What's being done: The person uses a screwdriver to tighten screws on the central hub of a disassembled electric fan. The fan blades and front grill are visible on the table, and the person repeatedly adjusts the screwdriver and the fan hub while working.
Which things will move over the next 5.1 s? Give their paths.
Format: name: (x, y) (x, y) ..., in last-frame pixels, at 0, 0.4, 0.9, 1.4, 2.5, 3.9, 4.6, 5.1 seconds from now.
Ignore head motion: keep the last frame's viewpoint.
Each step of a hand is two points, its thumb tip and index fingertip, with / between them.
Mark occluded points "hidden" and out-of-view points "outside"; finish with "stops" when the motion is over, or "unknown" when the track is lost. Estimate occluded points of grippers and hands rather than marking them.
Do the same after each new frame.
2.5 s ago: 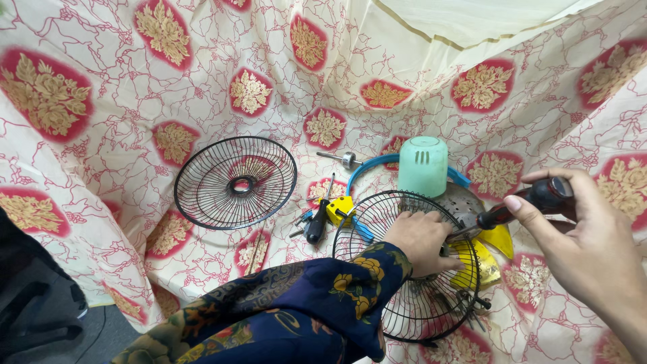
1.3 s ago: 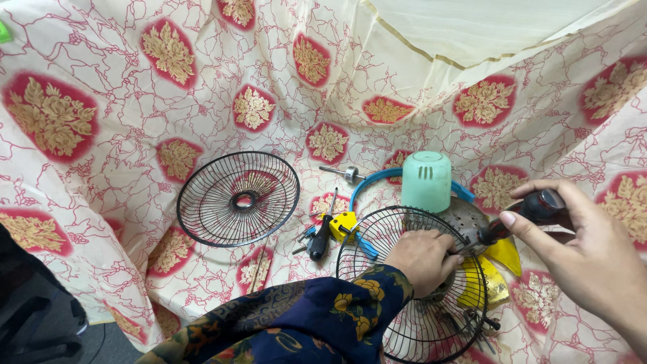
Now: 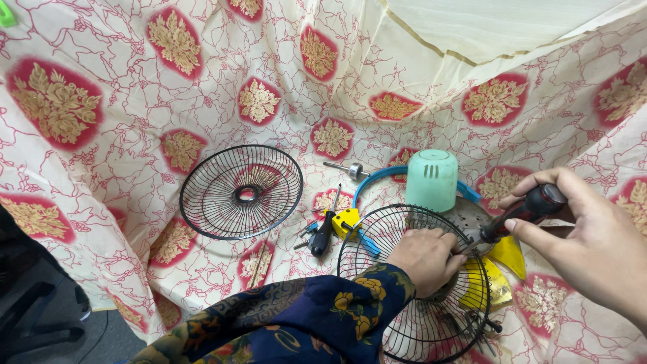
left hand: (463, 259)/(450, 252) (462, 259)/(448, 250) (462, 260)/(454, 250) (443, 257)/(455, 248) (468, 269)/(453, 261) (468, 265)/(455, 258) (463, 267)/(449, 258) (468, 289)/(447, 256)
right hand: (512, 223)/(518, 196) (512, 208)/(514, 190) (520, 221)/(518, 189) (528, 214)/(542, 188) (510, 217)/(518, 210) (514, 214)/(515, 193) (516, 222)/(521, 205) (512, 223)/(523, 196)

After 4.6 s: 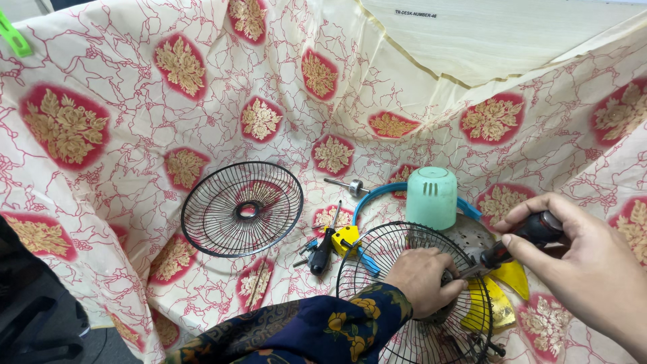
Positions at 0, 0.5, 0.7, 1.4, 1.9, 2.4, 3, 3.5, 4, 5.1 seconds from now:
red and black screwdriver: (514, 244) (518, 243) (515, 244) (504, 248) (506, 249) (508, 251) (510, 253) (513, 250) (511, 250) (546, 280)
left hand: (462, 287)/(448, 278) (467, 310)/(445, 276) (466, 307)/(446, 274) (468, 298)/(449, 273) (469, 298)/(453, 277) (466, 290)/(452, 277) (460, 289)/(447, 281) (463, 290)/(456, 277) (472, 294)/(462, 282) (488, 330)/(474, 290)
right hand: (509, 242)/(514, 225) (505, 243)/(515, 216) (507, 248)/(508, 221) (504, 260)/(497, 234) (504, 258)/(498, 230) (506, 264)/(507, 245) (506, 245)/(506, 224) (502, 254)/(497, 224) (492, 247)/(486, 203) (526, 273)/(555, 256)

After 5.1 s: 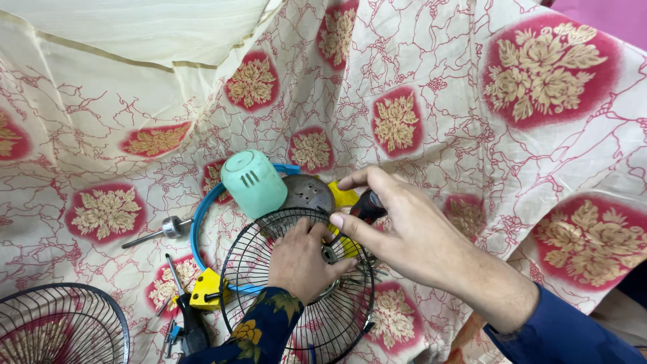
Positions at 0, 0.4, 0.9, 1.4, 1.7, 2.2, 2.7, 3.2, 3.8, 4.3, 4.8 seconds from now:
red and black screwdriver: (357, 213) (360, 219) (359, 218) (353, 231) (353, 224) (357, 226) (358, 230) (358, 235) (363, 222) (358, 226) (355, 225)
right hand: (343, 221)/(350, 189) (355, 223)/(348, 190) (353, 205)/(350, 187) (344, 215)/(358, 183) (357, 233)/(334, 199) (351, 227)/(346, 197) (354, 221)/(355, 200) (353, 224)/(352, 194) (347, 232)/(345, 185) (342, 246)/(331, 192) (361, 242)/(330, 210)

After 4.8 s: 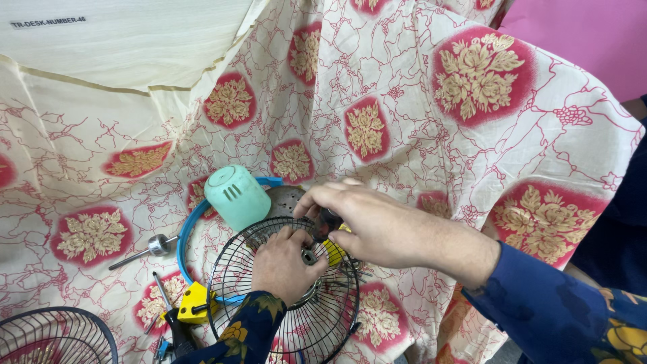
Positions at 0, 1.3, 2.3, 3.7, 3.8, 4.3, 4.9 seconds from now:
red and black screwdriver: (326, 222) (326, 208) (324, 232) (321, 249) (321, 243) (358, 182) (329, 202)
left hand: (324, 259)/(306, 248) (325, 260)/(308, 247) (325, 261)/(306, 246) (325, 262)/(309, 250) (324, 264)/(308, 253) (334, 292)/(294, 239) (315, 276)/(293, 247)
right hand: (332, 238)/(302, 210) (311, 217)/(333, 191) (311, 220)/(327, 185) (317, 243)/(316, 236) (312, 230)/(310, 222) (363, 172)/(361, 157) (323, 193)/(334, 176)

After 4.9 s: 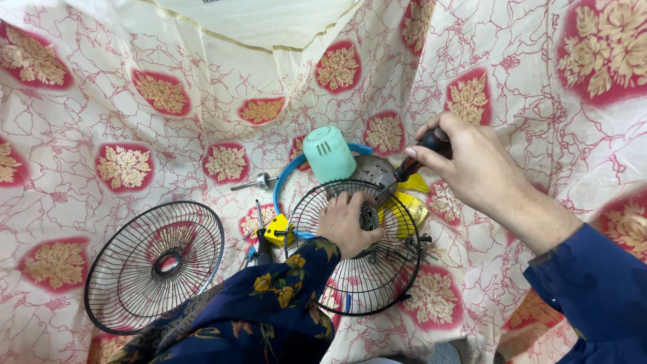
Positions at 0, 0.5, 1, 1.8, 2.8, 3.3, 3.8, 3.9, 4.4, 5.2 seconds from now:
red and black screwdriver: (412, 162) (402, 164) (394, 163) (389, 163) (389, 167) (388, 162) (390, 162) (384, 161) stops
right hand: (409, 150)/(425, 138) (400, 149)/(412, 140) (389, 149)/(398, 136) (383, 152)/(389, 136) (371, 147)/(387, 143) (381, 164)/(377, 142) (381, 163)/(379, 143) (382, 167)/(360, 147) (380, 167)/(362, 148) (380, 170)/(377, 153)

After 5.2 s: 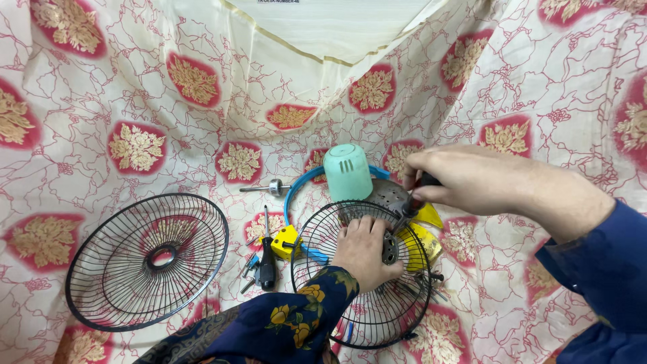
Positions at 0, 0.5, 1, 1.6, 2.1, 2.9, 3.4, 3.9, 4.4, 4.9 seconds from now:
left hand: (400, 265)/(384, 225) (399, 265)/(385, 223) (399, 266)/(384, 225) (398, 264)/(385, 226) (397, 264)/(384, 225) (397, 270)/(380, 227) (405, 273)/(368, 231) stops
right hand: (412, 202)/(410, 185) (413, 195)/(413, 174) (414, 200)/(405, 177) (406, 209)/(388, 186) (411, 205)/(391, 178) (416, 187)/(441, 177) (399, 203)/(407, 168) (406, 201)/(395, 177) (405, 196)/(409, 179) (407, 187)/(422, 170)

